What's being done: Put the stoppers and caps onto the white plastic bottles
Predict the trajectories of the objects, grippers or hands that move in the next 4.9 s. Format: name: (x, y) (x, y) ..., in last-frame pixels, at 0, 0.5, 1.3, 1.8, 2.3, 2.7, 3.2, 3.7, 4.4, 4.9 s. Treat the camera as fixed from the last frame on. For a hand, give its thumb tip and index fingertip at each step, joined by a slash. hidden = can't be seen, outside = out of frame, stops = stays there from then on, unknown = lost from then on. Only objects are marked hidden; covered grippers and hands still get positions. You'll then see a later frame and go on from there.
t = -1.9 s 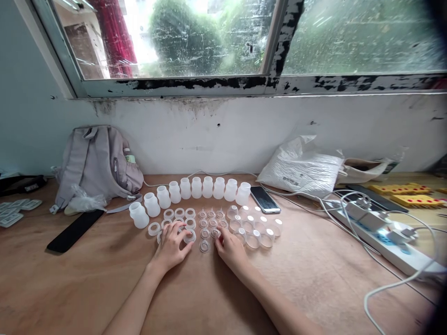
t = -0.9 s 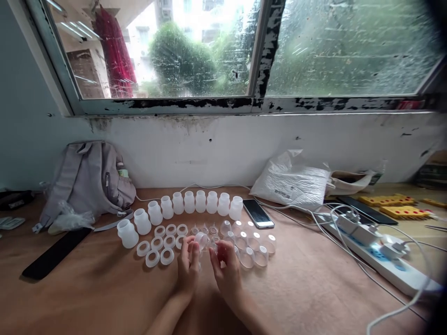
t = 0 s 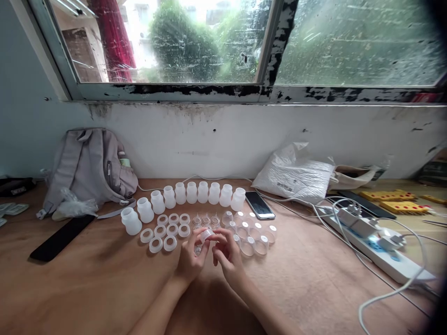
white screw ring: (206, 235) (207, 233) (207, 242) (213, 242) (214, 243) (209, 239) (206, 232) (197, 226) (193, 233) (196, 235)
clear silicone nipple stopper: (203, 239) (206, 235) (206, 244) (211, 243) (212, 244) (207, 238) (201, 228) (192, 227) (188, 231) (191, 232)
white plastic bottle: (238, 199) (238, 199) (238, 199) (238, 199) (238, 199) (238, 199) (238, 199) (228, 214) (209, 241) (210, 244)
left hand: (209, 242)/(208, 230) (209, 238)/(207, 228) (208, 241)/(212, 241) (209, 247)/(215, 238) (210, 252)/(216, 237) (209, 241)/(211, 233) (203, 233)/(201, 218) (199, 231)/(193, 224) (190, 226)/(191, 232) (195, 228)/(194, 234)
right hand: (215, 248)/(214, 234) (216, 244)/(211, 240) (210, 239)/(212, 243) (213, 243)/(217, 242) (216, 245)/(220, 245) (213, 239)/(216, 241) (232, 229)/(226, 216) unknown

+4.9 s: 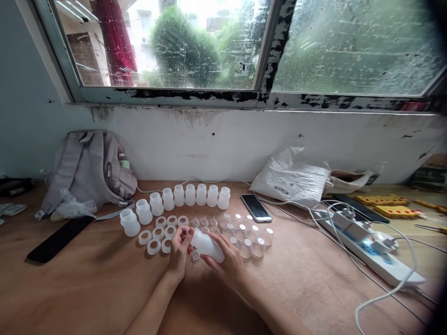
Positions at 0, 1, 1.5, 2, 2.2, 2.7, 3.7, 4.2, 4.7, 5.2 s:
white screw ring: (193, 236) (193, 235) (195, 236) (197, 236) (199, 235) (200, 234) (200, 244) (255, 200) (224, 207) (205, 234)
clear silicone nipple stopper: (189, 234) (189, 232) (190, 231) (192, 232) (195, 229) (196, 228) (197, 238) (256, 193) (220, 201) (197, 233)
white plastic bottle: (207, 246) (207, 245) (207, 244) (209, 247) (212, 254) (211, 246) (212, 265) (254, 218) (234, 222) (223, 238)
clear dome cap: (231, 248) (231, 248) (231, 248) (231, 248) (231, 248) (231, 248) (231, 248) (234, 249) (204, 230) (188, 232)
left hand: (193, 229)/(192, 235) (192, 230)/(192, 235) (190, 231)/(192, 223) (192, 230)/(189, 218) (192, 230)/(190, 216) (199, 233)/(195, 220) unknown
right hand: (206, 255)/(206, 233) (206, 253)/(207, 232) (204, 254)/(205, 236) (205, 251)/(204, 238) (208, 243)/(202, 246) (208, 248)/(207, 239) (207, 268)/(202, 249) (251, 215)/(250, 215) (238, 223)/(236, 216) (227, 231)/(225, 230)

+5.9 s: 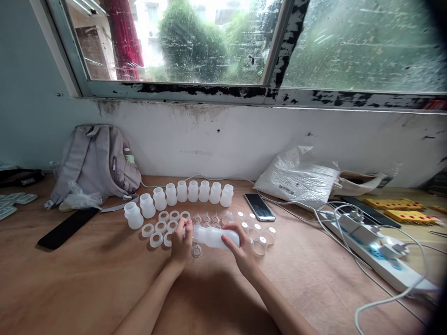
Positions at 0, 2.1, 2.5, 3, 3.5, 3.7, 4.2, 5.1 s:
white screw ring: (200, 234) (196, 223) (223, 235) (225, 249) (235, 231) (253, 195) (243, 192) (242, 191)
clear silicone nipple stopper: (194, 234) (194, 216) (226, 231) (227, 244) (242, 230) (259, 192) (243, 188) (243, 186)
white plastic bottle: (219, 237) (202, 241) (216, 245) (216, 257) (217, 237) (241, 199) stops
clear dome cap: (193, 234) (195, 217) (226, 232) (227, 245) (242, 230) (259, 193) (243, 189) (243, 187)
white screw ring: (168, 239) (168, 239) (168, 239) (168, 239) (168, 239) (168, 239) (168, 239) (178, 246)
left hand: (189, 222)/(191, 233) (203, 233)/(196, 219) (221, 254)/(216, 226) (223, 267)/(222, 239) (187, 243)/(193, 234) (182, 236)/(187, 230) (177, 234)/(177, 229) (185, 251)/(188, 240)
right hand: (224, 235)/(224, 232) (208, 258)/(211, 233) (222, 244)/(229, 222) (223, 251)/(228, 234) (233, 235)/(246, 222) (247, 198)/(261, 187) (238, 190)/(245, 182) (203, 251)/(201, 245)

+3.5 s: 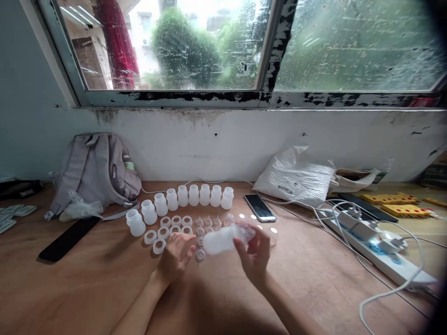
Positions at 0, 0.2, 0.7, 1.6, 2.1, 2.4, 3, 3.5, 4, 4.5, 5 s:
white screw ring: (237, 234) (253, 197) (243, 194) stops
clear silicone nipple stopper: (244, 233) (258, 194) (243, 190) stops
white plastic bottle: (220, 241) (241, 201) stops
clear dome cap: (244, 233) (258, 195) (243, 191) stops
white screw ring: (173, 245) (173, 245) (173, 245) (181, 252) (183, 251) (199, 255) (200, 263) (202, 263) (210, 252) (211, 255) (210, 252)
clear silicone nipple stopper: (200, 255) (200, 255) (200, 255) (200, 255) (201, 264) (201, 264) (200, 263) (202, 261) (209, 251) stops
left hand: (191, 248)/(196, 239) (185, 242)/(190, 235) (180, 240)/(179, 235) (189, 256)/(191, 245) (186, 253)/(185, 242) (198, 259)/(202, 242) (204, 272)/(207, 257) (203, 256)/(203, 257) (206, 254)/(208, 248) (208, 267)/(213, 252) (207, 259)/(210, 251)
right hand: (236, 238)/(248, 224) (247, 200)/(260, 188) (238, 192)/(244, 184) (207, 255)/(204, 249) (205, 267)/(204, 261) (209, 263)/(205, 258) (220, 254)/(210, 249) (218, 258)/(208, 252) (212, 252)/(214, 254) (214, 254)/(217, 254) (213, 254)/(211, 249)

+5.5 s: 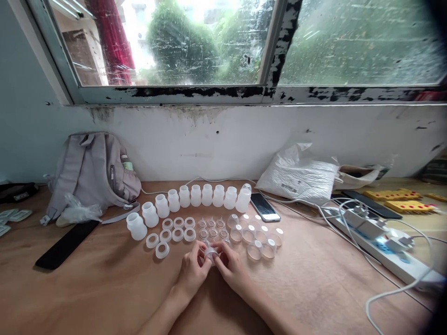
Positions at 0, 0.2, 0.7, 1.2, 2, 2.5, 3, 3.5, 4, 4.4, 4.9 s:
white screw ring: (212, 253) (217, 255) (216, 258) (217, 263) (202, 251) (201, 252) (198, 245) (199, 248) stops
clear silicone nipple stopper: (209, 248) (213, 255) (211, 252) (214, 260) (198, 248) (197, 250) (192, 244) stops
white plastic bottle: (230, 197) (230, 197) (230, 197) (230, 197) (230, 198) (231, 200) (220, 257) (214, 254) stops
left hand: (208, 256)/(208, 253) (216, 262)/(215, 254) (210, 249)/(208, 249) (214, 254)/(212, 254) (199, 244)/(203, 244) (197, 243)/(202, 249) (192, 240)/(195, 243) (195, 241)/(194, 244) (197, 243)/(195, 244) (196, 247)/(193, 237) (195, 245)/(192, 238)
right hand: (214, 255)/(211, 249) (219, 253)/(217, 252) (218, 254)/(221, 255) (217, 262)/(216, 255) (232, 200)/(233, 191) (231, 201)/(233, 202) (214, 259)/(219, 240) (214, 262)/(214, 244) stops

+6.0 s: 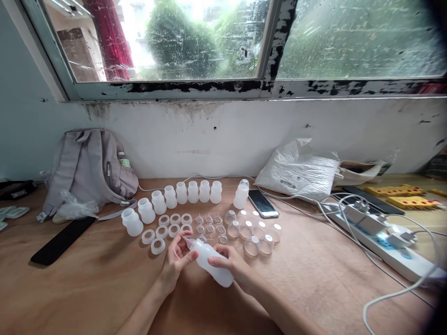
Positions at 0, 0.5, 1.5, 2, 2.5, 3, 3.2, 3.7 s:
white screw ring: (198, 248) (196, 246) (207, 240) (214, 247) (214, 252) (207, 242) (223, 206) (229, 187)
clear silicone nipple stopper: (191, 243) (190, 240) (211, 234) (220, 244) (220, 249) (214, 237) (229, 201) (230, 182)
white plastic bottle: (216, 266) (213, 267) (197, 261) (200, 256) (199, 259) (195, 253) (207, 218) (227, 194)
clear dome cap: (251, 247) (251, 247) (233, 220) (222, 244) (220, 249) (215, 237) (230, 201) (230, 182)
left hand: (197, 252)/(192, 234) (194, 247)/(190, 231) (207, 255)/(204, 242) (210, 261)/(209, 246) (210, 263)/(207, 247) (207, 257)/(203, 240) (196, 247)/(192, 229) (189, 241)/(189, 229)
right hand: (208, 259)/(209, 259) (209, 252)/(201, 258) (239, 226)/(238, 221) (225, 239)/(224, 241) (220, 239)/(224, 246) (212, 235)/(211, 230) (225, 204)/(225, 194) (229, 180)/(229, 177)

